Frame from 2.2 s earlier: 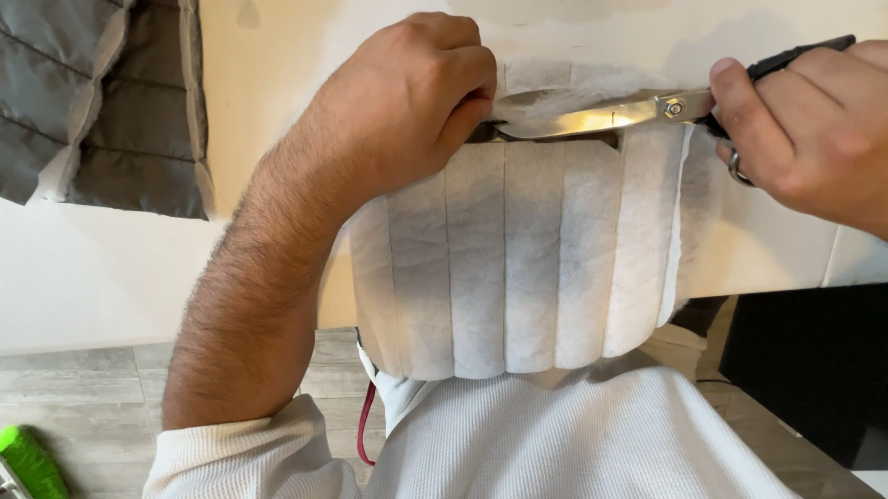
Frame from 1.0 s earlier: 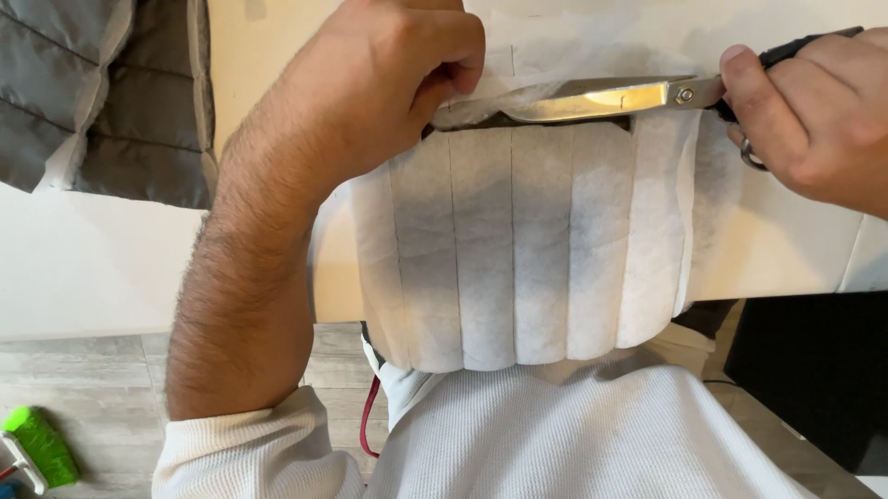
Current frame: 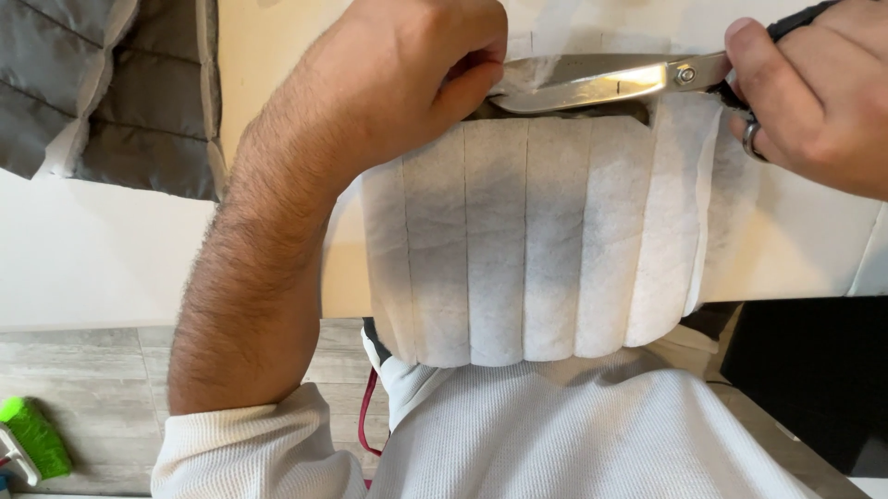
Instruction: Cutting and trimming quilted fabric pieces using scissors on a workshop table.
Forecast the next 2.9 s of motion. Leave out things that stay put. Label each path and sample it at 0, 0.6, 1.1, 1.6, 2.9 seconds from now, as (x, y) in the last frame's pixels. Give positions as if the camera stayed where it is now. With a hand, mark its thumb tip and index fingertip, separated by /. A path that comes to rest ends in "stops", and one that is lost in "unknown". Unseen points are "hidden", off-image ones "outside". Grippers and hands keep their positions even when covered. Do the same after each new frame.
large metal scissors with black handles: (684, 75) (651, 75) (648, 84) (649, 92) (655, 76)
thin strip of white batting: (544, 58) (535, 64) (534, 73) (543, 80) (512, 48)
left hand: (477, 67)/(458, 79) (484, 62)/(470, 73) (423, 85)/(448, 71) (416, 76)/(430, 95) (430, 75)/(422, 80)
right hand: (723, 86)/(740, 18) (685, 96)/(703, 25) (675, 79)/(701, 42) (687, 67)/(698, 47) (693, 103)/(707, 23)

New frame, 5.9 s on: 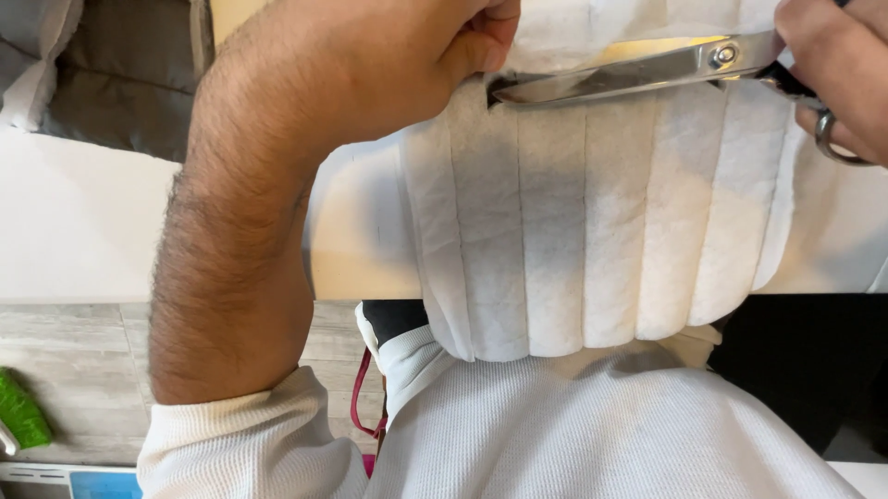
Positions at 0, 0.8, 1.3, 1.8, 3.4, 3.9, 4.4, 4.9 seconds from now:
large metal scissors with black handles: (723, 57) (733, 97) (740, 123) (729, 111) hidden (861, 247) (884, 243) outside
white quilted fabric panel with a slit: (597, 177) (610, 179) (643, 166) (645, 166) (653, 168) (653, 168) (584, 224) (565, 141)
thin strip of white batting: hidden hidden hidden hidden hidden outside (341, 8) (341, 8)
left hand: (471, 46)/(472, 57) (479, 54)/(482, 61) (497, 41)/(506, 43) (515, 54)/(515, 59) outside outside (521, 254)/(482, 174) (516, 280)/(504, 273)

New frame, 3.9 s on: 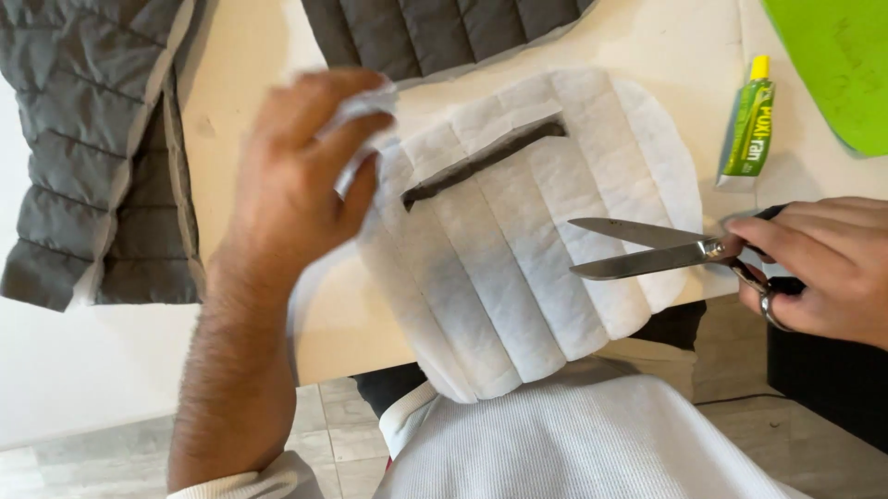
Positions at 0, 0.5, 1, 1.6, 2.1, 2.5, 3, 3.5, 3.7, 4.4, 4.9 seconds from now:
large metal scissors with black handles: (712, 249) (727, 242) (723, 206) (763, 292) (707, 298) (675, 313) (679, 309) (658, 300) (661, 300) (668, 319) (616, 298)
white quilted fabric panel with a slit: (527, 229) (495, 279) (459, 221) (483, 175) (484, 155) (461, 196) (470, 195) stops
thin strip of white batting: (354, 111) (256, 182) stops
left hand: (366, 143)/(383, 117) (427, 315)/(382, 263) (426, 336)/(421, 332) (477, 320)/(447, 263) (559, 222)/(547, 219) (556, 282)/(532, 279) (537, 261)/(514, 291) (530, 259)/(506, 292) (540, 254)/(516, 278) (489, 290)/(484, 282) (488, 274)/(460, 292)
right hand: (752, 254)/(735, 227) (756, 249)/(745, 220) (746, 219)/(740, 199) (765, 345)/(767, 280) (737, 347)/(722, 301) (744, 354)/(704, 297) (748, 349)/(706, 288) (731, 344)/(687, 276) (721, 339)/(689, 275) (727, 347)/(693, 298) (696, 340)/(645, 274)

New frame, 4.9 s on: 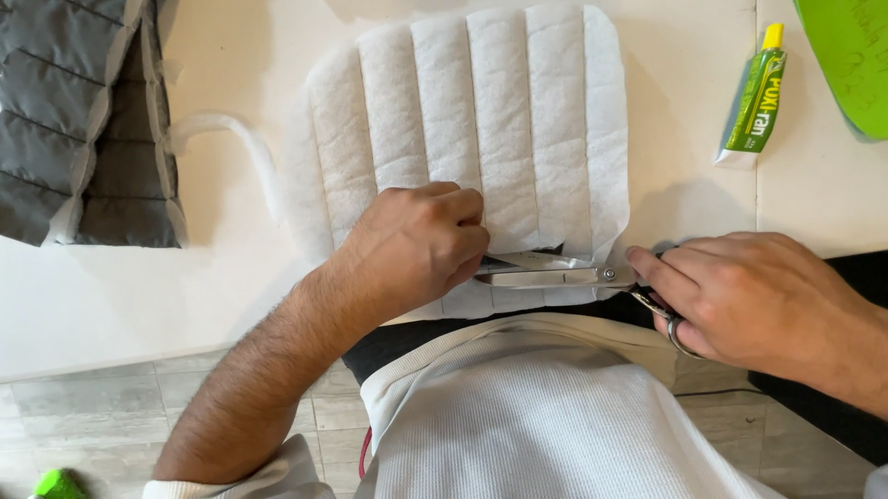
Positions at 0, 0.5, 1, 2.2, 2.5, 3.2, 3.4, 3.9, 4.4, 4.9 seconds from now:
large metal scissors with black handles: (606, 276) (609, 271) (570, 269) (562, 261) (563, 260) (672, 269) (667, 271) (665, 283) (680, 323) (674, 300)
white quilted fabric panel with a slit: (465, 164) (459, 158) (455, 158) (454, 160) (451, 159) (450, 151) (453, 150) (460, 142) (467, 139) (466, 136)
left hand: (478, 239)/(448, 256) (474, 220)/(460, 225) (413, 227)/(408, 256) (424, 226)/(424, 247) (415, 211)/(427, 214) (494, 206)/(499, 233) (473, 199)/(503, 209) (530, 200)/(538, 222) (528, 184)/(526, 218) (530, 192)/(531, 218)
right hand: (682, 321)/(637, 252) (683, 316)/(641, 255) (645, 293)/(602, 246) (633, 302)/(594, 238) (634, 297)/(596, 236) (730, 298)/(702, 252) (724, 304)/(696, 253) (717, 320)/(687, 270) (692, 364)/(677, 331) (701, 349)/(685, 305)

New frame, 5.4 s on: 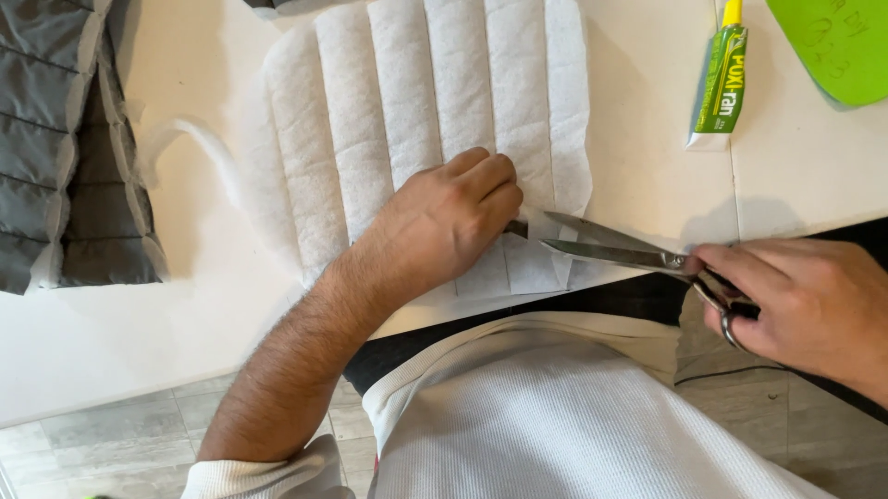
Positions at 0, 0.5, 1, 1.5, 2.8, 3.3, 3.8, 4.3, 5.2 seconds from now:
large metal scissors with black handles: (674, 262) (673, 235) (671, 240) (671, 236) (760, 246) (678, 243) (676, 221) (660, 217) (642, 203)
left hand: (501, 190)/(495, 212) (499, 206)/(504, 211) (494, 198)/(484, 234) (498, 185)/(483, 209) (506, 182)/(498, 200) (511, 186)/(500, 202) (517, 191)/(505, 194) (514, 187)/(504, 201) (504, 182)/(504, 184)
right hand: (718, 295)/(695, 260) (720, 251)/(706, 213) (721, 260)/(702, 219) (714, 253)/(702, 216) (804, 293)/(766, 222) (740, 271)/(703, 219) (719, 236)/(705, 197) (709, 233)/(698, 190) (669, 225)/(679, 171)

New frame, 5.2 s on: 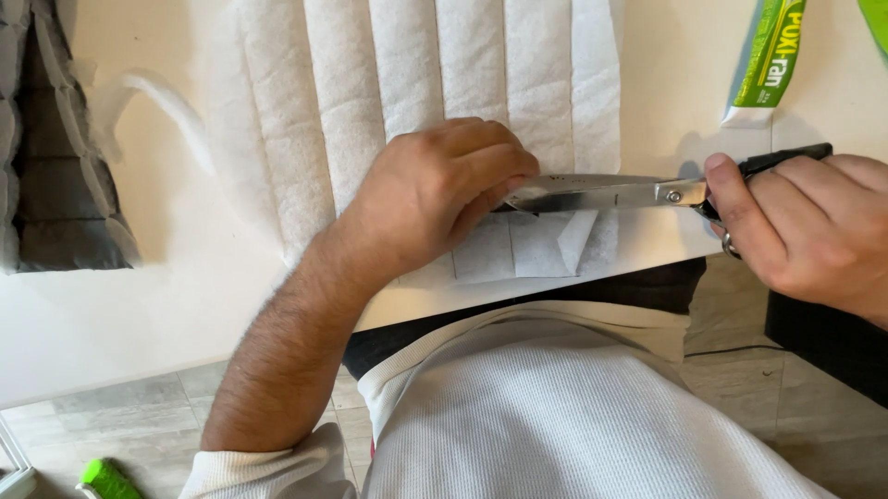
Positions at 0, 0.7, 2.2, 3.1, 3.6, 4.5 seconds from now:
large metal scissors with black handles: (673, 195) (672, 179) (648, 181) (661, 191) (662, 185) (638, 188)
white quilted fabric panel with a slit: (423, 108) (395, 102) (401, 103) (411, 112) (405, 118) (403, 127)
left hand: (523, 172)/(522, 174) (470, 162)/(479, 175) (511, 152)/(481, 169) (430, 180)/(434, 195) (455, 187)/(429, 200) (458, 185)/(440, 181)
right hand: (703, 222)/(719, 160) (701, 211)/(715, 141) (696, 172)/(693, 147) (683, 174)/(703, 146) (691, 207)/(704, 148) (678, 210)/(682, 141)

